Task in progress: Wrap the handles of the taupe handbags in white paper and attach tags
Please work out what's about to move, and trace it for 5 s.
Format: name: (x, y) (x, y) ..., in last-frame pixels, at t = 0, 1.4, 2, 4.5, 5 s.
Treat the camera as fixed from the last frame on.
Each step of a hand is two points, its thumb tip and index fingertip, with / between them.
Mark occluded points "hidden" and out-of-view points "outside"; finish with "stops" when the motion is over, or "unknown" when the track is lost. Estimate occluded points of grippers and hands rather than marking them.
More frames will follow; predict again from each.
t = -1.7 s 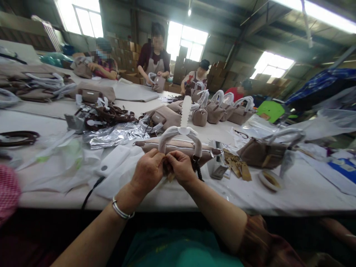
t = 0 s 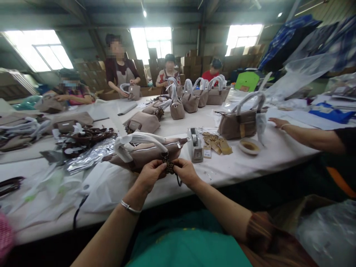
left hand: (168, 164)/(165, 164) (154, 154)/(156, 155) (149, 177)/(153, 177) unknown
right hand: (172, 165)/(170, 164) (171, 156)/(170, 155) (170, 162)/(171, 159) (167, 172)/(169, 173) (170, 172)/(170, 172)

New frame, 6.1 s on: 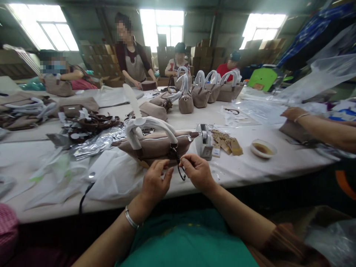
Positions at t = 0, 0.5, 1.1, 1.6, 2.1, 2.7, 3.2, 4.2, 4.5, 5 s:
left hand: (173, 172)/(172, 164) (174, 153)/(172, 156) (169, 153)/(170, 149) (170, 153)/(170, 150) (172, 154)/(172, 150) (172, 153)/(172, 150) (170, 154)/(172, 150) (172, 155)/(176, 154) (172, 156)/(176, 155) (172, 153)/(173, 152)
right hand: (180, 161)/(179, 164) (181, 160)/(178, 162) (181, 157)/(178, 159) (180, 155)/(176, 158) (179, 156)/(176, 157) (175, 152)/(171, 146) (167, 150)/(164, 149) (169, 150)/(167, 153) (170, 153)/(170, 155) (176, 150)/(175, 152)

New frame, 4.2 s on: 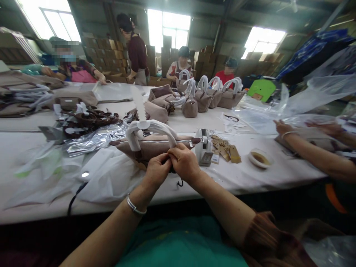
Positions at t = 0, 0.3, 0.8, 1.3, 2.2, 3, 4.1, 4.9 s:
right hand: (171, 154)/(169, 157) (171, 156)/(171, 159) (179, 155)/(177, 156) (179, 157)/(180, 160) (178, 157)/(175, 160) (179, 157)/(177, 159) (174, 157)/(174, 159) (166, 174)/(170, 176)

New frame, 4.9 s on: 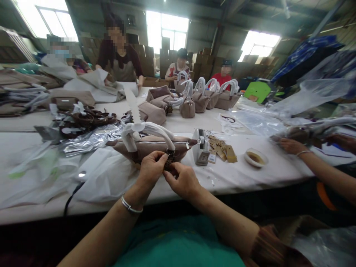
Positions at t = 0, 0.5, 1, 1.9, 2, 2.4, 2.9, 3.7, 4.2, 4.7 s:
left hand: (168, 155)/(167, 158) (166, 155)/(165, 158) (153, 150)/(152, 152) (179, 156)/(169, 156) (178, 155)/(169, 154) (177, 155)/(172, 157) (175, 156)/(171, 156) (173, 156)/(171, 154) (172, 153)/(167, 155) unknown
right hand: (164, 173)/(167, 175) (172, 165)/(171, 171) (192, 156)/(189, 163) (198, 169)/(196, 176) (201, 172)/(198, 180) (208, 177)/(208, 188) (207, 170)/(204, 178) (202, 169)/(198, 168) (184, 165)/(181, 166) (186, 169)/(181, 173)

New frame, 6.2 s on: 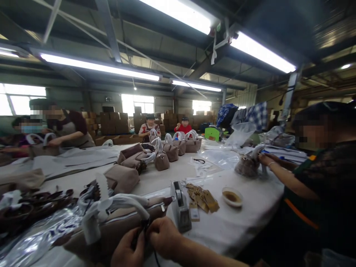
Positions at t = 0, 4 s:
taupe handbag with wrapped handles and charm: (117, 230) (136, 191)
right hand: (151, 240)/(142, 243) (178, 187)/(178, 195)

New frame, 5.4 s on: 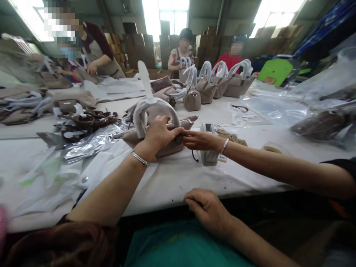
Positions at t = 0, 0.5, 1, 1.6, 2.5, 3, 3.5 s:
taupe handbag with wrapped handles and charm: (160, 139) (170, 132) (169, 131) (167, 133) (157, 140) (157, 139) (154, 139)
thin plastic tag fastener: hidden (188, 178) (186, 175) (186, 175) (187, 169) (193, 166) hidden
left hand: (181, 128)/(170, 120) (180, 116)/(174, 117) (177, 114)/(173, 117) (180, 118)/(176, 121) (185, 169)/(184, 176) (179, 149)/(175, 144) (177, 142)/(177, 143)
right hand: (187, 203)/(186, 210) (194, 187)/(192, 193) (193, 182)/(192, 188) (194, 180)/(192, 184) (191, 173)/(188, 173) (197, 168)/(196, 173) (194, 165)/(196, 172)

